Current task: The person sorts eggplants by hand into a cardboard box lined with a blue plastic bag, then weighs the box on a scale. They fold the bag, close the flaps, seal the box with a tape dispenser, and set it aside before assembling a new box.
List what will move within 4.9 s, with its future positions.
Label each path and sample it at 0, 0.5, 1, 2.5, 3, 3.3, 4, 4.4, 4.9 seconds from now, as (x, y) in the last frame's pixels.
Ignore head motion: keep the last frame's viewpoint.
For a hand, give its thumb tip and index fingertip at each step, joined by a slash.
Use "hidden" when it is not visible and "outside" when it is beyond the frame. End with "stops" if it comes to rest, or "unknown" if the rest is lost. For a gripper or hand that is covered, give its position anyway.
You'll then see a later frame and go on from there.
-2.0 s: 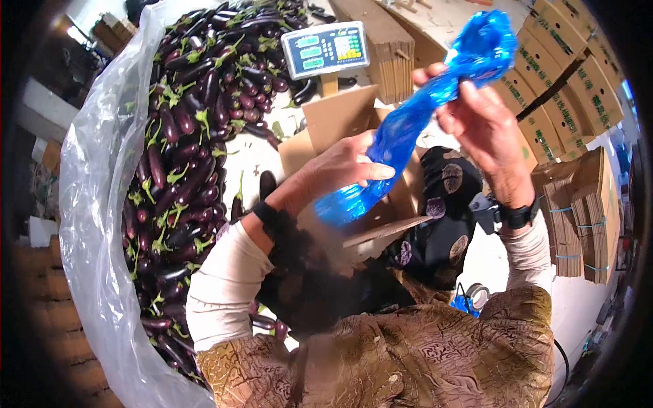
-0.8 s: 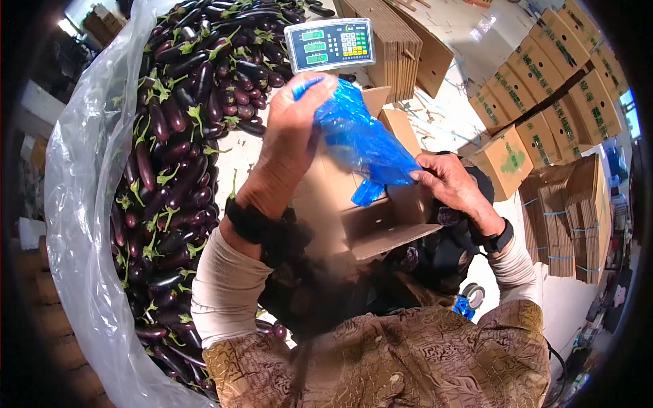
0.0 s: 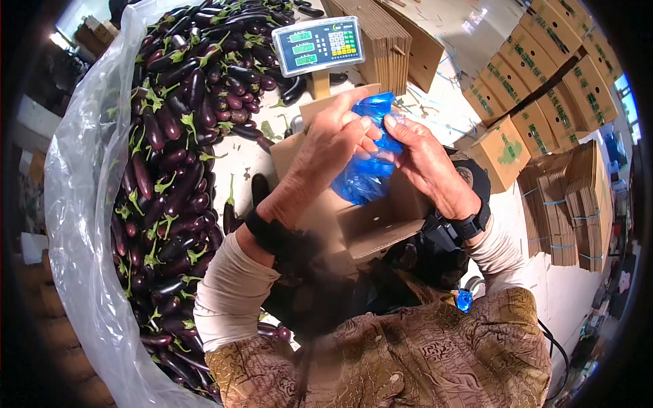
blue plastic bag: (367, 153) (390, 154) (404, 130) (374, 187) (366, 198) (365, 193) (362, 182) (363, 180) (341, 201)
left hand: (372, 116)/(372, 99) (390, 136)/(382, 130) (321, 109)/(326, 107) (230, 143)/(232, 150) (214, 155)/(218, 160) (205, 158)/(208, 163) (204, 154)/(208, 154) (182, 175)/(184, 172) (166, 210)/(169, 207)
right hand: (389, 117)/(371, 119) (407, 115)/(395, 115) (508, 156)/(498, 143) (448, 134)/(445, 143) (435, 168)/(437, 164) (450, 148)/(446, 151) (464, 120)/(464, 105) (428, 140)/(432, 126) (421, 187)/(422, 184)

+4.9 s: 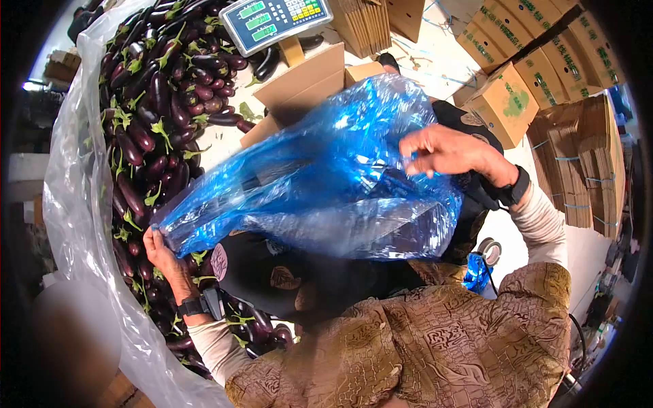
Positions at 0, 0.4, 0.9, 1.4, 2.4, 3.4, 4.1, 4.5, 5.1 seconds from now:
blue plastic bag: (332, 178) (327, 168) (322, 144) (338, 138) (322, 137) (339, 211) (342, 166) (342, 177) (334, 163)
left hand: (155, 229)/(156, 225) (153, 219)/(154, 214) (163, 149)/(166, 148) (223, 174)/(223, 176) (224, 242)/(219, 222) (306, 250)/(299, 236) (363, 261)/(365, 248) (320, 322)/(325, 300) (250, 214)/(256, 206)
right hand: (412, 167)/(414, 163) (429, 44)/(429, 50) (435, 9)/(435, 13) (445, 79)/(443, 75) (399, 84)/(405, 81) (481, 288)/(449, 281) (446, 193)/(445, 191) (466, 217)/(459, 205) (377, 152)/(390, 100)

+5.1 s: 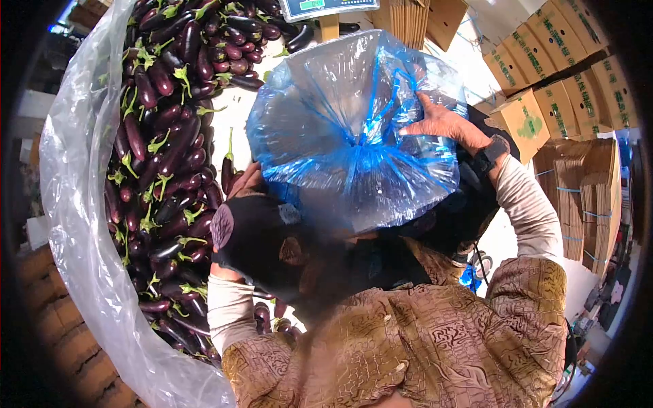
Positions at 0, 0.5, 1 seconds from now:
left hand: (261, 173)/(267, 167) (288, 161)/(296, 162) (274, 121)/(279, 106)
right hand: (403, 134)/(420, 92) (399, 149)/(403, 123) (363, 152)/(357, 150)

